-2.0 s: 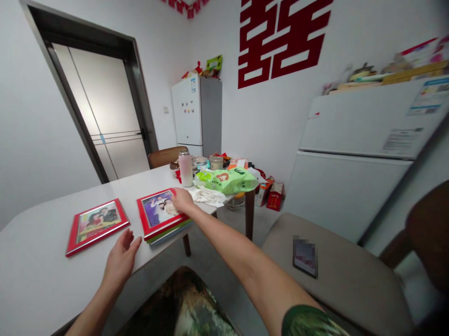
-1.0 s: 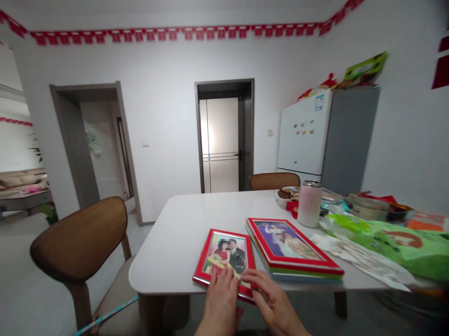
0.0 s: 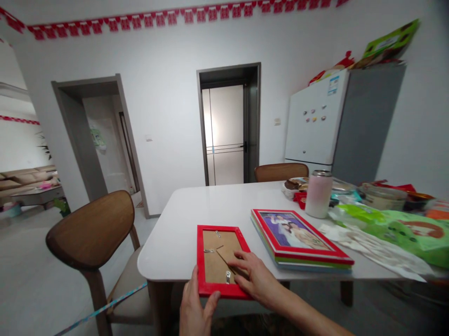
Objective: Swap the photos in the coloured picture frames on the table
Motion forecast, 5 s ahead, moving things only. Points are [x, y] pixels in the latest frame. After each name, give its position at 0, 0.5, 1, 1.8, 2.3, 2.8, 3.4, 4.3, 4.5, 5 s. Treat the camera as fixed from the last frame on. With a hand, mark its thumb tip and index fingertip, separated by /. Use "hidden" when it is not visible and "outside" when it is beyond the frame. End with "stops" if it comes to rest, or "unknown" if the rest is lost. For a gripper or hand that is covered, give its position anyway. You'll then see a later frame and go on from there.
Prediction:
red picture frame: [223, 260] [228, 265] [228, 265] [230, 266] [229, 267] [227, 266] [227, 260] [229, 258] stops
brown backing board: [222, 258] [225, 259] [226, 258] [228, 264] [225, 264] [222, 265] [222, 255] [174, 259] [174, 261] [154, 265]
photo of couple in red dress and dark suit: hidden hidden hidden hidden hidden hidden hidden [227, 255] [227, 255] [214, 233]
left hand: [211, 289]/[198, 267] [228, 304]/[220, 282] [228, 306]/[218, 272] [227, 307]/[220, 276] [229, 308]/[222, 279] [230, 308]/[221, 280] [222, 286]/[216, 261] [162, 264]/[158, 253] [167, 264]/[162, 250] [217, 255]/[220, 234]
right hand: [239, 277]/[227, 267] [236, 283]/[224, 284] [214, 258]/[211, 261] [248, 256]/[242, 260] [232, 243]/[228, 247] [221, 239]/[219, 238] [234, 258]/[229, 251] [251, 255]/[247, 243] [249, 251]/[248, 232] [243, 246]/[240, 229]

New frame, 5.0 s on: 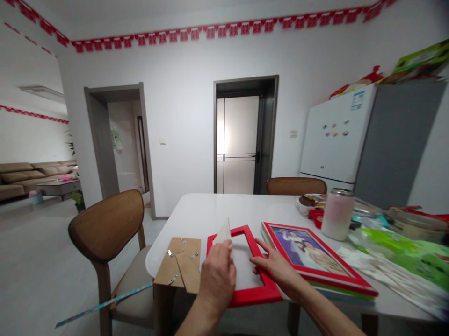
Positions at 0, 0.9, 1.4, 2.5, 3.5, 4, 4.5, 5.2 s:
red picture frame: [240, 265] [236, 271] [236, 271] [236, 271] [236, 271] [236, 271] [236, 271] [230, 268]
brown backing board: [181, 263] [181, 263] [181, 263] [181, 263] [174, 262] [182, 258] [230, 265] [228, 264]
photo of couple in red dress and dark suit: [223, 241] [203, 266] [203, 266] [240, 267] [234, 268] [234, 268] hidden hidden
left hand: [227, 262]/[231, 242] [187, 280]/[186, 266] [196, 294]/[199, 268] [220, 286]/[217, 264] [182, 299]/[189, 265] [177, 272]/[182, 263] [233, 287]/[239, 281] [232, 312]/[228, 289]
right hand: [253, 257]/[250, 240] [246, 271]/[242, 257] [215, 264]/[212, 259] [249, 257]/[239, 249] [243, 265]/[241, 256] [195, 273]/[193, 260] [257, 286]/[248, 272] [247, 269]/[240, 262]

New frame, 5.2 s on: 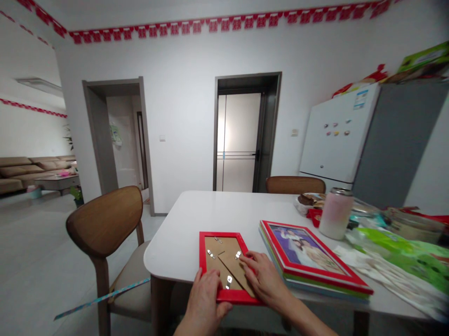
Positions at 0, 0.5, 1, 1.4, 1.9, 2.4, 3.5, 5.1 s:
red picture frame: [227, 265] [231, 267] [231, 268] [231, 268] [229, 266] [230, 265] [229, 270] [310, 236]
left hand: [228, 309]/[225, 285] [233, 307]/[226, 282] [232, 308]/[228, 287] [233, 308]/[228, 287] [231, 306]/[227, 285] [231, 305]/[227, 280] [230, 320]/[224, 283] [297, 254]/[286, 240]
right hand: [244, 267]/[238, 259] [240, 261]/[239, 265] [246, 260]/[241, 265] [249, 261]/[243, 266] [237, 291]/[227, 287] [239, 312]/[229, 300] [217, 253]/[215, 255] [328, 237]/[318, 232]

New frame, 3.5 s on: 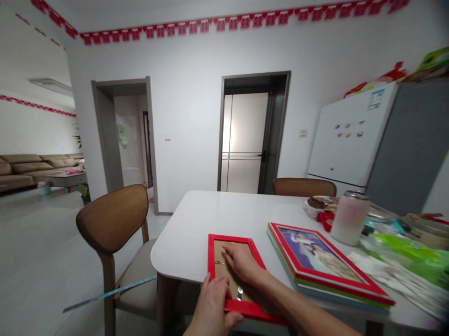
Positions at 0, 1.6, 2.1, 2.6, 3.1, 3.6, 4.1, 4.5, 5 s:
red picture frame: [239, 272] [325, 240] [319, 249] [241, 218] [240, 218] [240, 218] [240, 218] [236, 217] [267, 250]
brown backing board: [236, 271] hidden hidden hidden hidden hidden hidden hidden [261, 252]
photo of couple in red dress and dark suit: hidden [324, 236] [318, 247] [241, 216] [239, 214] [239, 214] [239, 214] [236, 215] hidden
stack of coloured frames with purple photo on top: [319, 259] [319, 259] [327, 276] [241, 235] [235, 219] stops
left hand: [240, 322]/[233, 284] [312, 258]/[299, 243] [303, 285]/[298, 261] [227, 241]/[227, 227] [237, 220]/[223, 202] [248, 213]/[241, 206] [217, 205]/[232, 231] [229, 234]/[233, 245] [269, 292]/[261, 260]
right hand: [225, 253]/[223, 255] [344, 241]/[332, 235] [360, 263]/[348, 264] [255, 223]/[249, 223] [254, 216]/[259, 193] [260, 215]/[251, 210] [247, 207]/[245, 233] [237, 238]/[233, 229] [283, 249]/[275, 231]

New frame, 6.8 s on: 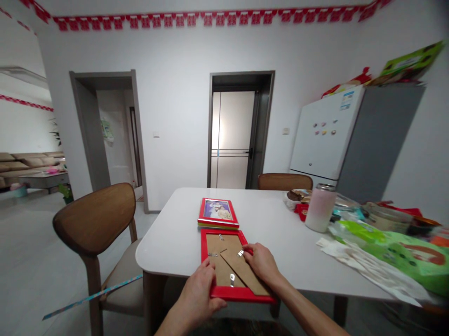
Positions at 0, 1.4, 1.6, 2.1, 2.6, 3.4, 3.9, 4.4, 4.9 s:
red picture frame: [231, 263] [228, 262] [228, 264] [229, 264] [231, 264] [230, 263] [240, 263] [242, 262] [246, 267]
brown backing board: [230, 262] [226, 259] [224, 262] [224, 262] [231, 254] [181, 257] [175, 258] stops
photo of couple in red dress and dark suit: hidden hidden hidden hidden hidden [229, 261] [238, 259] [212, 249] [207, 263]
left hand: [225, 309]/[221, 277] [226, 304]/[225, 269] [226, 308]/[221, 277] [225, 308]/[220, 282] [222, 297]/[216, 262] [165, 258]/[164, 249] [231, 281]/[226, 255] [206, 253]/[203, 236] [186, 278]/[183, 263]
right hand: [247, 251]/[242, 249] [213, 247]/[213, 251] [221, 239]/[222, 243] [225, 241]/[224, 236] [239, 261]/[234, 252] [250, 258]/[250, 250] [257, 253]/[256, 238] [261, 253]/[258, 239] [263, 258]/[262, 252]

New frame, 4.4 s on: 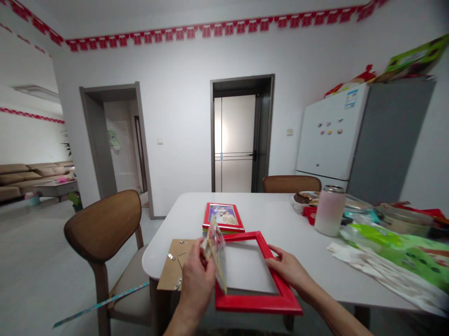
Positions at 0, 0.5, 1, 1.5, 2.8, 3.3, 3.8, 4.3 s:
brown backing board: [178, 264] [178, 264] [178, 264] [178, 264] [178, 264] [186, 266] [206, 259] [245, 265]
photo of couple in red dress and dark suit: [217, 255] [213, 269] [213, 269] [211, 264] [249, 268] [250, 267] [250, 267] hidden
left hand: [211, 260]/[208, 242] [192, 285]/[188, 270] [198, 290]/[198, 269] [211, 286]/[221, 268] [240, 305]/[234, 275] [181, 300]/[183, 266] [202, 290]/[206, 264] [247, 296]/[249, 286]
right hand: [268, 259]/[264, 245] [270, 264]/[269, 258] [271, 263]/[271, 259] [261, 259]/[258, 249] [258, 255]/[256, 258] [221, 265]/[219, 254] [227, 281]/[219, 258] [268, 290]/[258, 272]

